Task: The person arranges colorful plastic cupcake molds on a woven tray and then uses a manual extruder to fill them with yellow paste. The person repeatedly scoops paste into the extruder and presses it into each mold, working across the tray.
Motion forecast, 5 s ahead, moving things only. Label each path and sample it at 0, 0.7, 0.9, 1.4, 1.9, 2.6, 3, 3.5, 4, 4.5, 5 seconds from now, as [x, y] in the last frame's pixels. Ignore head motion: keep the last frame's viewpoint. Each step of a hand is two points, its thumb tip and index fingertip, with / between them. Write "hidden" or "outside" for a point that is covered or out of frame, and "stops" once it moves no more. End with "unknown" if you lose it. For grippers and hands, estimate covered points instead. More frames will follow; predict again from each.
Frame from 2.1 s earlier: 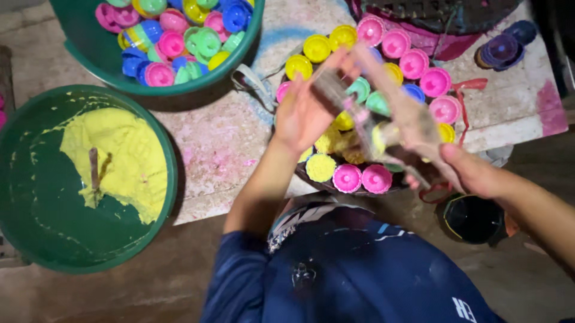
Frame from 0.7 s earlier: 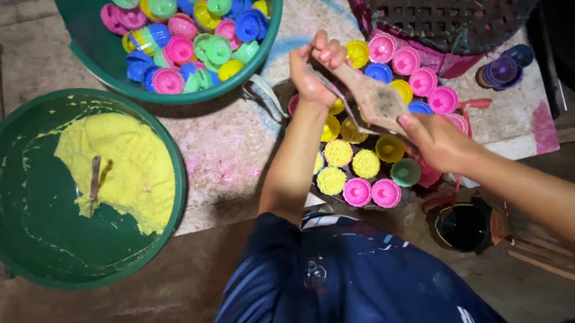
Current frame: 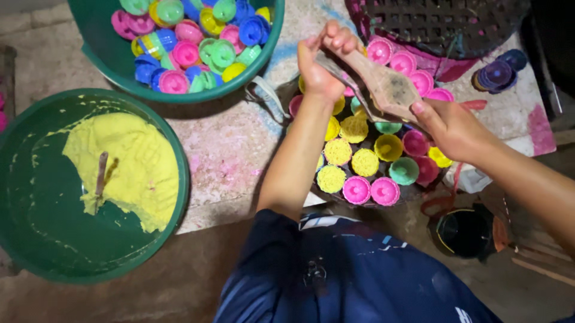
wooden hand-press extruder: [388, 93] [410, 91] [398, 128] [395, 123] [391, 121] [390, 112] [393, 113] [361, 167] [304, 301] [116, 228] [33, 187]
left hand: [317, 35]/[331, 37] [345, 105]/[343, 73] [351, 52]/[370, 48] [341, 66]/[345, 81] [338, 63]/[342, 78] [341, 56]/[356, 57] [351, 123]/[343, 104] [364, 174]/[377, 161] [275, 300]/[289, 266] [112, 273]/[147, 231] [75, 185]/[36, 180]
right hand: [420, 105]/[423, 123] [443, 110]/[422, 136] [434, 129]/[414, 158] [422, 132]/[426, 156] [419, 130]/[420, 144] [421, 123]/[419, 144] [427, 131]/[416, 152] [401, 209]/[414, 173] [343, 320]/[341, 271] [179, 142]/[144, 135] [135, 135]/[122, 132]

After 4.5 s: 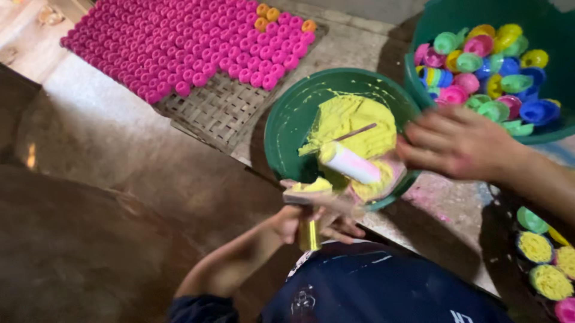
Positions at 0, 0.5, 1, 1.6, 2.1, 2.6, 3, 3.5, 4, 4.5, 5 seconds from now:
wooden hand-press extruder: [334, 190] [273, 140] [272, 141] [276, 136] [315, 150] [311, 146] [311, 146] [329, 154] [314, 134] [284, 113] [295, 114]
wooden-handled spatula: [350, 135] hidden hidden [355, 166] [369, 149] [350, 148] [342, 151] [334, 159] [332, 141] [317, 162] [325, 150]
left hand: [316, 217]/[344, 205] [291, 151]/[279, 137] [291, 148]/[276, 137] [292, 144]/[276, 131] [330, 167]/[315, 130] [318, 161]/[315, 137] [321, 161]/[317, 143] [337, 174]/[335, 144] [325, 157]/[320, 118] [298, 114]/[284, 95] [300, 129]/[293, 110]
right hand: [411, 158]/[398, 142] [336, 140]/[328, 134] [318, 142]/[322, 139] [382, 185]/[369, 182] [403, 150]/[399, 148] [400, 163]/[388, 153] [378, 156]/[371, 151] [352, 159]/[344, 153] [362, 150]/[357, 142] [340, 174]/[329, 152] [345, 169]/[335, 150]

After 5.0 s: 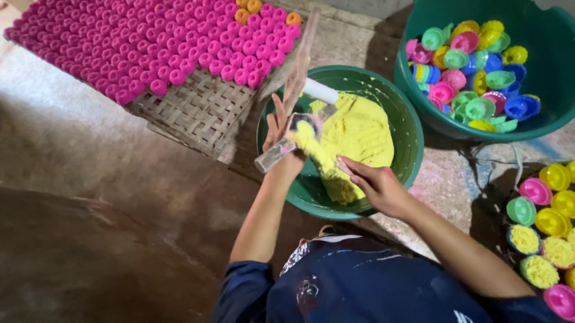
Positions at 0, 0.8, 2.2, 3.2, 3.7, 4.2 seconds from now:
wooden hand-press extruder: [300, 121] [410, 192] outside outside outside outside
wooden-handled spatula: [332, 160] [354, 150] stops
left hand: [305, 137]/[298, 116] [378, 224]/[395, 204] [573, 190]/outside [539, 172]/[560, 173] [552, 165]/[572, 169] [555, 165]/outside
right hand: [355, 181]/[344, 159] [456, 165]/[443, 110] outside outside outside outside

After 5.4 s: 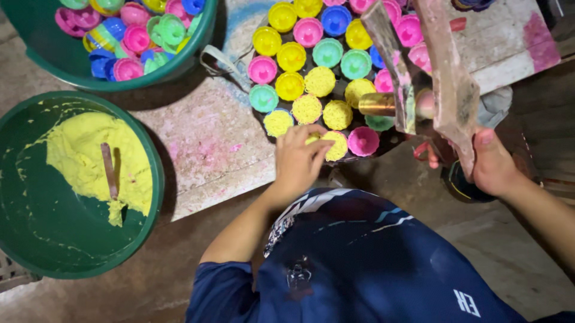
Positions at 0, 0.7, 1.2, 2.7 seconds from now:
wooden hand-press extruder: [431, 103] [387, 112] [375, 109] [395, 104]
left hand: [330, 153]/[330, 148] [287, 56]/[312, 67] [284, 54]/[303, 72] [328, 80]/[344, 79]
right hand: [490, 133]/[427, 124] [426, 119]/[421, 154] [405, 121]/[406, 135] [440, 112]/[420, 123]

